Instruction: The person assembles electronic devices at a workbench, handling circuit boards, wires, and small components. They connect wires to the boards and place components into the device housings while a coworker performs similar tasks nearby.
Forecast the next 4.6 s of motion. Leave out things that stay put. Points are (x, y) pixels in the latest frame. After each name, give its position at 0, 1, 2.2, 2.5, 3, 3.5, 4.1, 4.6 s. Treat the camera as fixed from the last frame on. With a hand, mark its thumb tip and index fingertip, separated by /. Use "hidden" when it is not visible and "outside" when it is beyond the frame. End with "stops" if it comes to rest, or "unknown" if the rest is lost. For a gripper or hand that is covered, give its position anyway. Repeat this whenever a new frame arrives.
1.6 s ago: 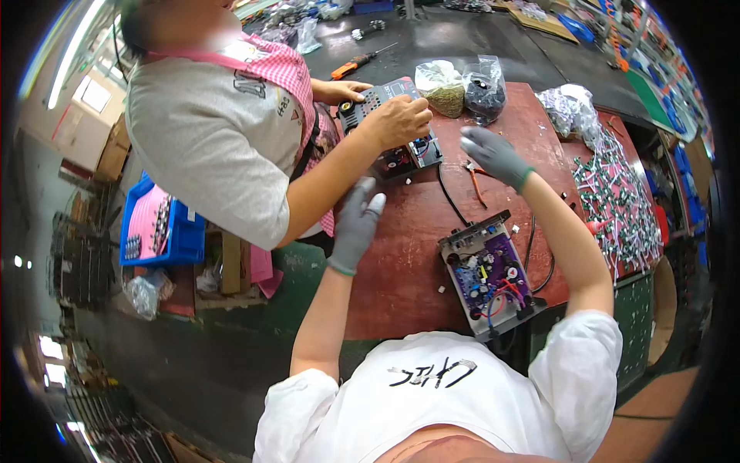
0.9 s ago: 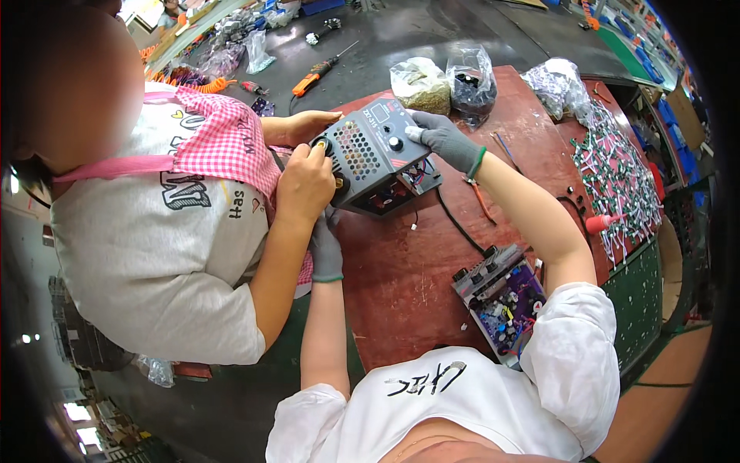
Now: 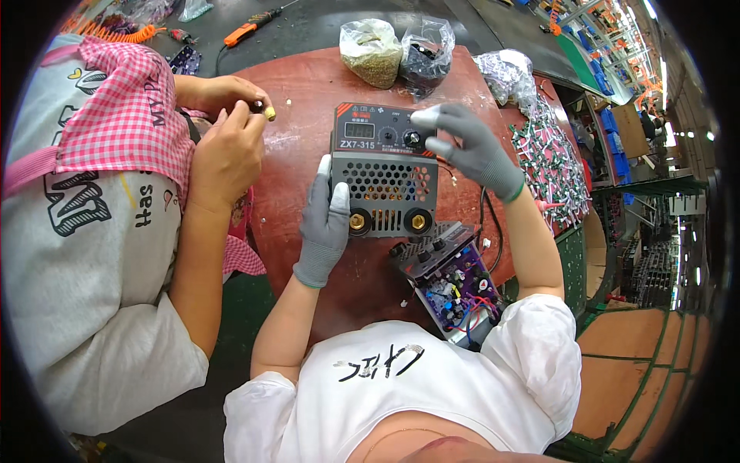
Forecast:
left hand: (340, 187)/(327, 159) (330, 179)/(321, 151) (306, 152)/(328, 145) (336, 159)/(360, 156) (417, 201)/(423, 194) (412, 204)/(421, 193) (401, 205)/(417, 194) (400, 205)/(416, 194)
right hand: (429, 144)/(414, 121) (438, 142)/(418, 132) (416, 135)/(415, 117) (416, 136)/(406, 118) (415, 138)/(403, 121) (407, 160)/(391, 138) (408, 164)/(388, 133) (409, 169)/(391, 134)

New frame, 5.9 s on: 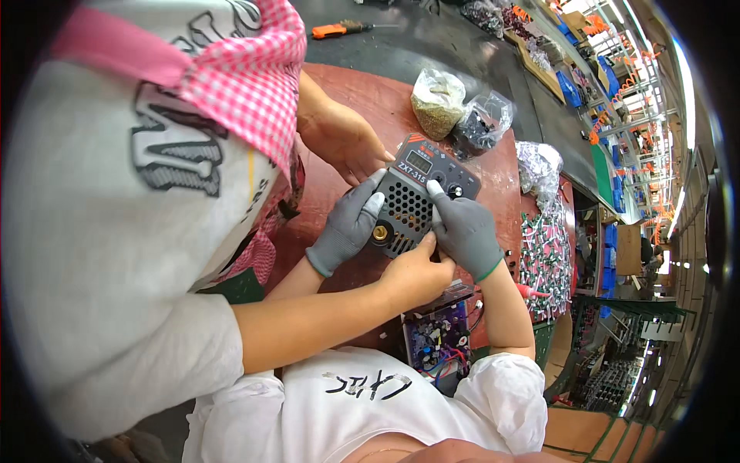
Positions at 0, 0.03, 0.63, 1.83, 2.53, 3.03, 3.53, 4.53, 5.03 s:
open welder chassis with purple circuit board and black cord: (437, 336) (437, 336) (437, 336) (437, 311) (434, 329) (437, 332) (429, 322) (434, 333) (435, 330)
left hand: (419, 251)/(427, 247) (418, 251)/(425, 246) (362, 278)/(366, 263) (402, 329)/(401, 317) (408, 381)/(409, 370) (406, 380)/(409, 368) (377, 368)/(378, 349) (433, 296)/(435, 282) (432, 295)/(435, 281)
right hand: (442, 212)/(434, 185) (443, 211)/(434, 184) (491, 365)/(496, 355) (477, 301)/(467, 292) (459, 353)/(460, 344) (484, 340)/(476, 331) (462, 292)/(455, 288) (459, 293)/(461, 292) (465, 290)/(453, 287)

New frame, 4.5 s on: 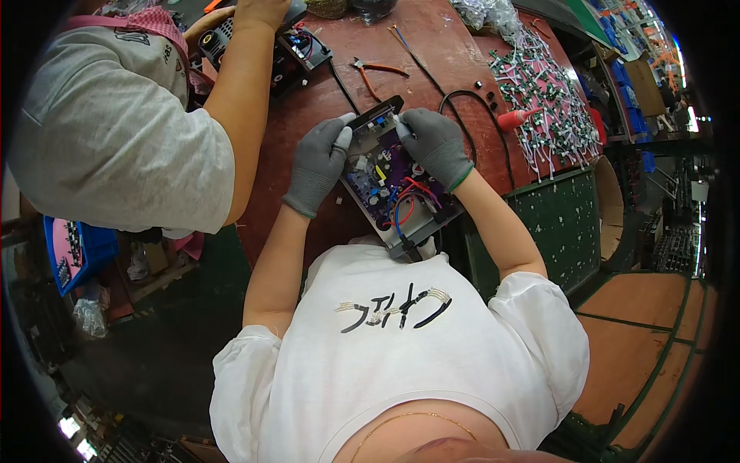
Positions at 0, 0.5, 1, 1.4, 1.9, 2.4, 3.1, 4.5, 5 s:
right hand: (401, 125)/(406, 125) (404, 118)/(398, 125) (396, 130)/(413, 122) (406, 117)/(417, 115) (395, 125)/(414, 112) (402, 118)/(402, 119) (397, 119)/(401, 118) (396, 116)/(381, 102) (397, 111)/(383, 98)

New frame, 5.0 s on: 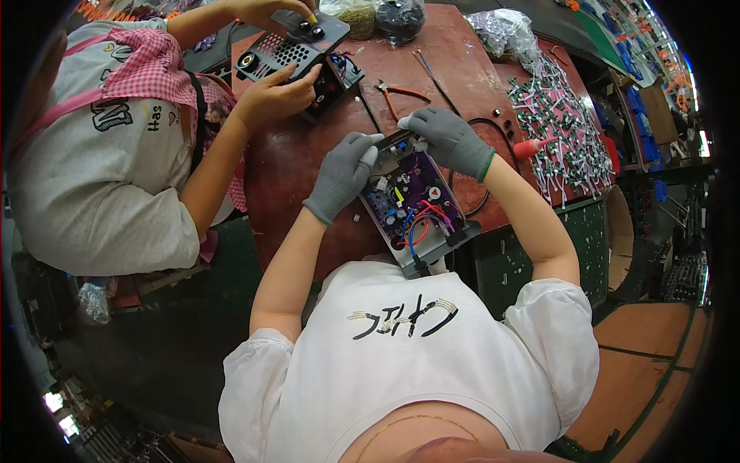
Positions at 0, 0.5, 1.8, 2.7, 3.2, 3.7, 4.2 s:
left hand: (372, 150)/(378, 137) (375, 149)/(383, 137) (391, 151)/(393, 140) (398, 155)/(399, 143) (399, 160)/(399, 146) (395, 161)/(395, 146) (395, 161)/(397, 138)
right hand: (418, 138)/(405, 125) (424, 139)/(403, 123) (435, 148)/(418, 124) (441, 152)/(420, 125) (445, 150)/(418, 128) (340, 25)/(338, 14) (329, 23)/(326, 16)

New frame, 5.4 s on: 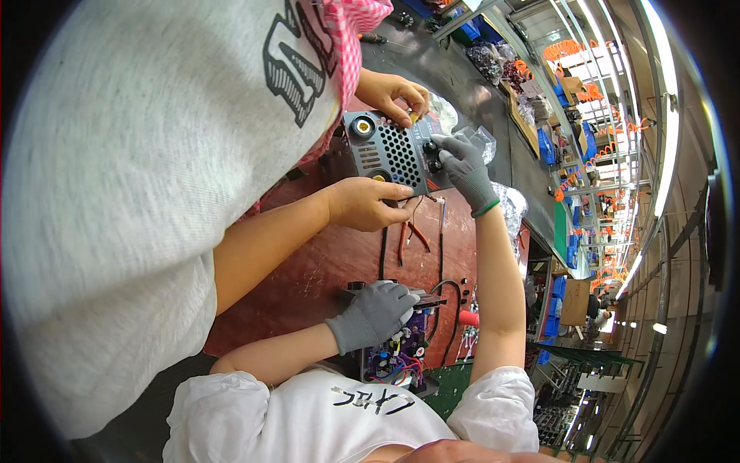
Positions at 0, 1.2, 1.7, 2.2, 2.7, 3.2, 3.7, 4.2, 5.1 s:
left hand: (409, 313)/(414, 300) (406, 312)/(411, 299) (407, 311)/(413, 298) (409, 311)/(414, 299) (409, 311)/(417, 297) (410, 313)/(416, 299) (412, 310)/(416, 299) (401, 300)/(405, 289) (357, 293)/(362, 275)
right hand: (440, 153)/(433, 140) (446, 164)/(431, 149) (430, 156)/(420, 130) (424, 151)/(425, 138) (430, 146)/(431, 140) (428, 137)/(432, 136) (447, 111)/(446, 101) (476, 321)/(476, 313) (436, 341)/(435, 333)

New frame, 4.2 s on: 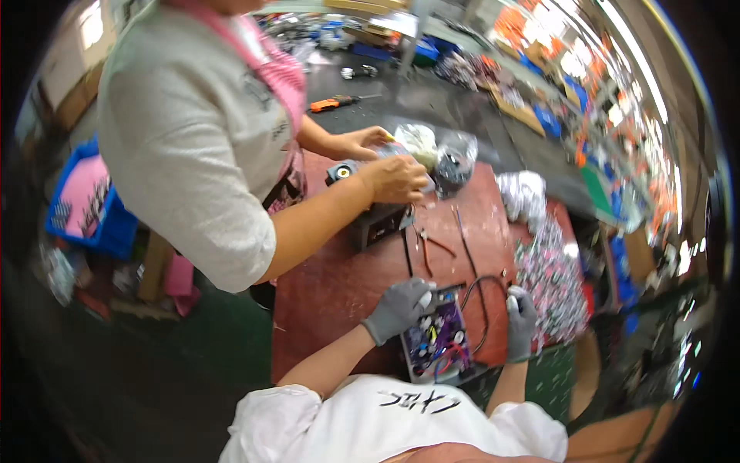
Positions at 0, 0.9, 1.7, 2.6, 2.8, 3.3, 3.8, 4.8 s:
left hand: (428, 297)/(431, 287) (390, 301)/(393, 287) (397, 314)/(400, 308) (391, 318)/(394, 309) (408, 329)/(413, 316) (401, 321)/(405, 311) stops
right hand: (513, 299)/(511, 292) (482, 330)/(480, 324) (434, 317)/(440, 311) (437, 316)/(441, 314) (423, 300)/(421, 303) (447, 306)/(444, 289) (420, 327)/(418, 320) (454, 310)/(448, 307)

